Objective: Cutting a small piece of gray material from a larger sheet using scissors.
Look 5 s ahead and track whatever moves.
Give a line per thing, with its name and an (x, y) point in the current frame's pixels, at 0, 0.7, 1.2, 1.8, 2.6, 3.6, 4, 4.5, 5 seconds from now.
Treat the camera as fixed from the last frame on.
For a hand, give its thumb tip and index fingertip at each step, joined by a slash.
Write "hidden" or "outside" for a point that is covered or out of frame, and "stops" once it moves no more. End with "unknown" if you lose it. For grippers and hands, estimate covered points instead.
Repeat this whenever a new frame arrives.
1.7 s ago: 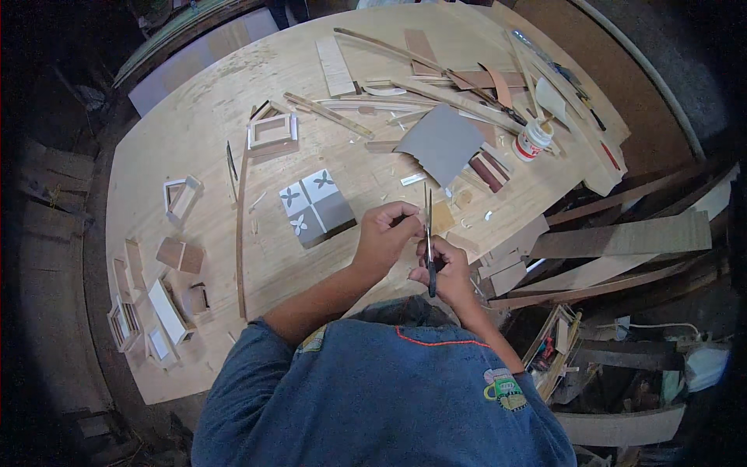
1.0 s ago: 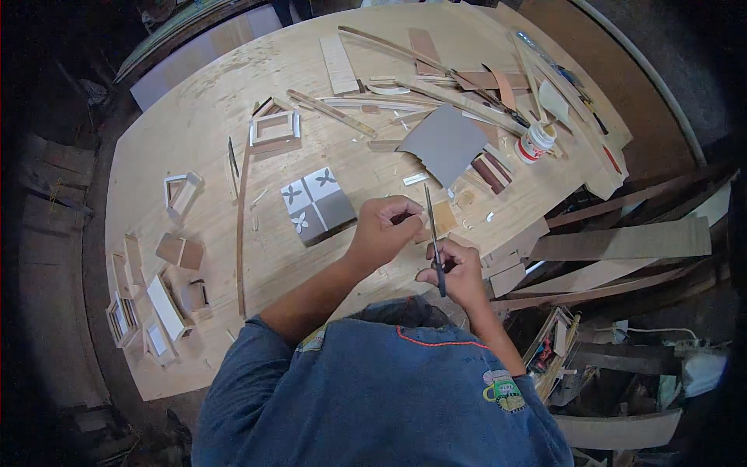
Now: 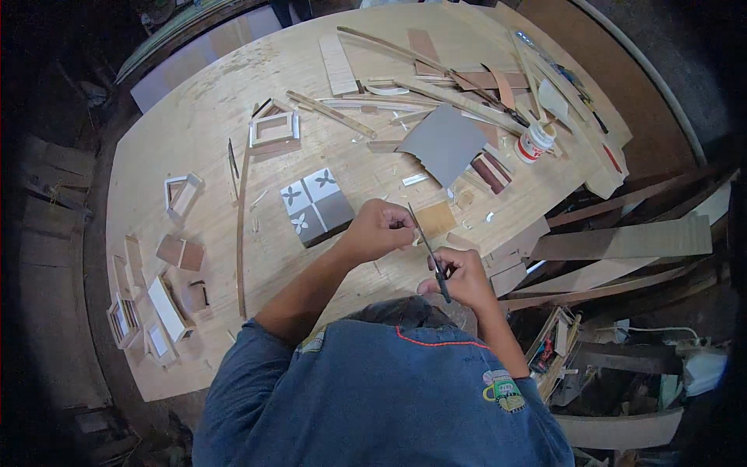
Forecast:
black-handled scissors: (432, 255) (433, 248) (428, 245) (430, 247) (436, 245) (466, 218) (429, 250) (429, 251) (433, 247)
small petal-shaped cutout: (417, 233) (418, 226) (421, 230) (421, 229) (422, 227) (431, 231) (421, 232) (423, 235) (427, 234)
left hand: (412, 236)/(413, 237) (414, 228)/(417, 229) (418, 227)/(422, 229) (416, 230)/(420, 230) (417, 230)/(419, 231) (424, 233)/(427, 232) (417, 226)/(419, 225) (418, 231)/(423, 231) (422, 231)/(425, 228)
right hand: (419, 290)/(439, 273) (415, 283)/(433, 261) (406, 282)/(426, 255) (408, 286)/(427, 260) (416, 276)/(431, 259) (436, 238)/(445, 225) (411, 281)/(425, 264) (405, 280)/(423, 257) (404, 281)/(426, 259)

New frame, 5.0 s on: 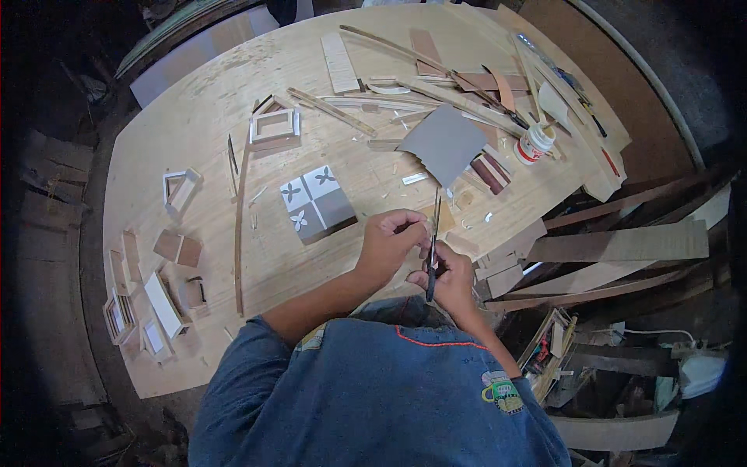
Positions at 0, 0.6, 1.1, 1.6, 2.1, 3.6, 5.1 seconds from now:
left hand: (422, 229)/(426, 227) (420, 227)/(423, 224) (414, 232)/(416, 235) (410, 241)/(411, 244) (412, 237)/(413, 240) (415, 233)/(420, 230) (414, 245)/(413, 242)
right hand: (404, 279)/(426, 257) (407, 278)/(431, 262) (417, 286)/(437, 265) (419, 291)/(443, 271) (422, 277)/(440, 265) (405, 287)/(426, 261) (424, 288)/(446, 268)

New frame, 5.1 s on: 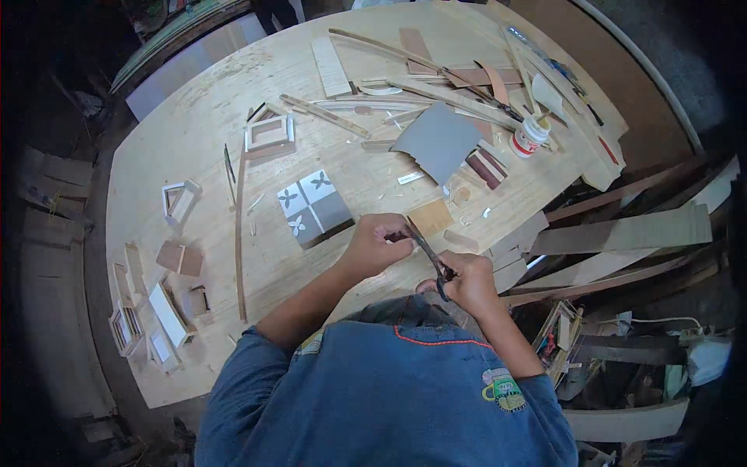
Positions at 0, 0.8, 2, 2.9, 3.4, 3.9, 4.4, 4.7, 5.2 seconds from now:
black-handled scissors: (431, 256) (458, 224) (462, 224) (431, 251) (423, 249) stops
left hand: (411, 245)/(410, 242) (418, 243)/(423, 241) (417, 238)/(420, 238) (411, 231)/(413, 231) (410, 233)/(409, 238) (407, 225)/(408, 229) (410, 225)/(408, 232) stops
right hand: (423, 287)/(445, 266) (432, 251)/(437, 239) (430, 246)/(439, 229) (415, 279)/(423, 265) (411, 282)/(427, 259) stops

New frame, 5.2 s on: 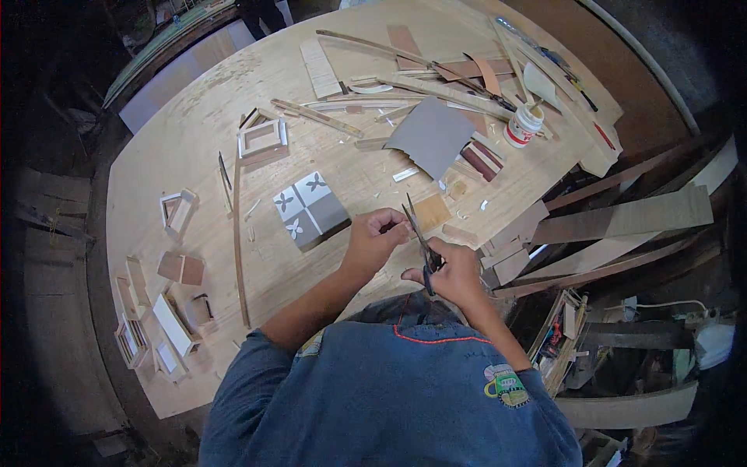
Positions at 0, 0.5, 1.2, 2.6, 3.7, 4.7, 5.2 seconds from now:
black-handled scissors: (423, 243) (421, 240) (423, 238) (455, 214) (439, 216) (408, 202) (407, 204)
small petal-shaped cutout: (411, 229) (413, 229) (411, 222) (416, 229) (381, 235) (371, 188) (365, 175)
left hand: (407, 228)/(408, 231) (410, 230)/(412, 229) (409, 221)/(413, 218) (409, 231)/(412, 230) (380, 232)/(385, 233) (365, 188)/(367, 189) (360, 177)/(363, 176)
right hand: (406, 278)/(430, 257) (401, 277)/(426, 252) (406, 273)/(434, 253) (426, 236)/(434, 220) (419, 235)/(427, 225) (419, 219)/(415, 201) (418, 221)/(417, 205)

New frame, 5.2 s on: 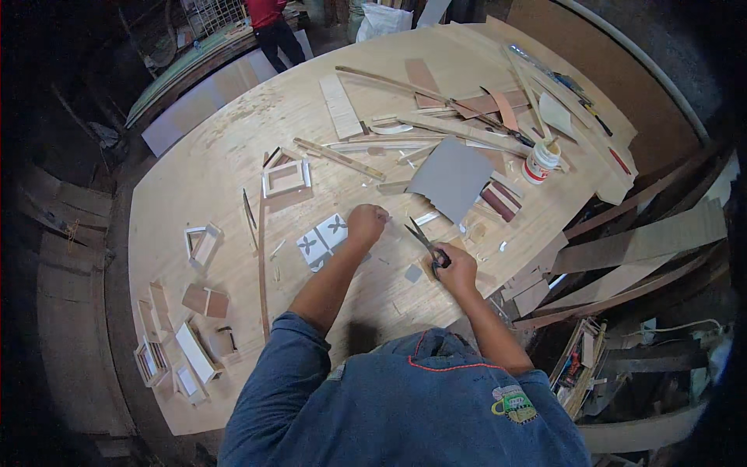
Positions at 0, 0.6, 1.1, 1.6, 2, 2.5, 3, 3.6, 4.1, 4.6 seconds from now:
black-handled scissors: (428, 246) (438, 236) (444, 238) (445, 237) (444, 237) (478, 233) (524, 231) (537, 227) (540, 224) (552, 229)
small gray square piece: (413, 273) (413, 270) (414, 269) (412, 270) (414, 264) (454, 258) (497, 254) (509, 249) (507, 247) (520, 235)
left hand: (382, 218)/(385, 217) (411, 277)/(416, 262) (410, 278)/(416, 262) (410, 277)/(413, 264) (417, 268)/(413, 263) (451, 254)/(448, 257) (493, 251)/(491, 250) (504, 247)/(503, 246) (499, 244)/(497, 246) (512, 241)/(510, 242)
right hand: (439, 262)/(438, 247) (439, 254)/(443, 244) (438, 254)/(444, 240) (438, 253)/(444, 239) (434, 257)/(436, 243) (460, 257)/(464, 237) (501, 254)/(507, 233) (516, 247)/(522, 232) (516, 249)/(519, 231) (525, 240)/(534, 230)

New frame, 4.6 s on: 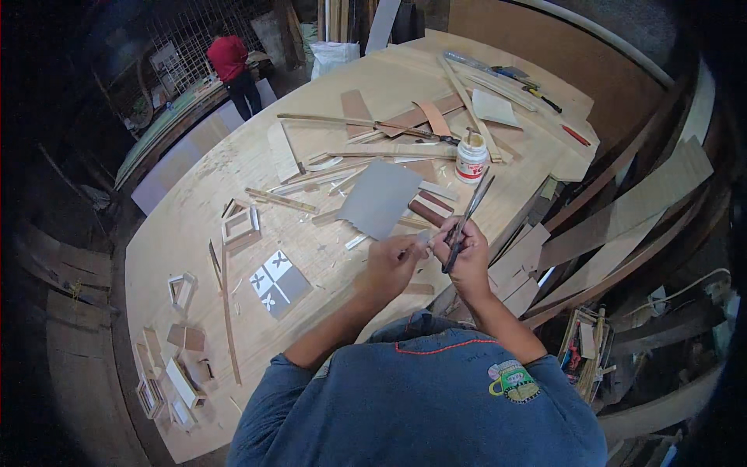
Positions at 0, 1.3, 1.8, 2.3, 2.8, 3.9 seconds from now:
black-handled scissors: (463, 224) (457, 242) (454, 251) (414, 248) (422, 252) (435, 250)
small gray square piece: (424, 238) (445, 254) (435, 257) (402, 255) hidden hidden
left hand: (420, 246)/(421, 248) (389, 249)/(391, 250) (354, 248)/(352, 237) (367, 229)/(370, 234) (379, 248)/(383, 250) (360, 240)/(354, 225)
right hand: (433, 242)/(443, 230) (442, 263)/(446, 247) (440, 274)/(445, 261) (407, 268)/(414, 258) (420, 273)/(427, 271) (421, 261)/(427, 255)

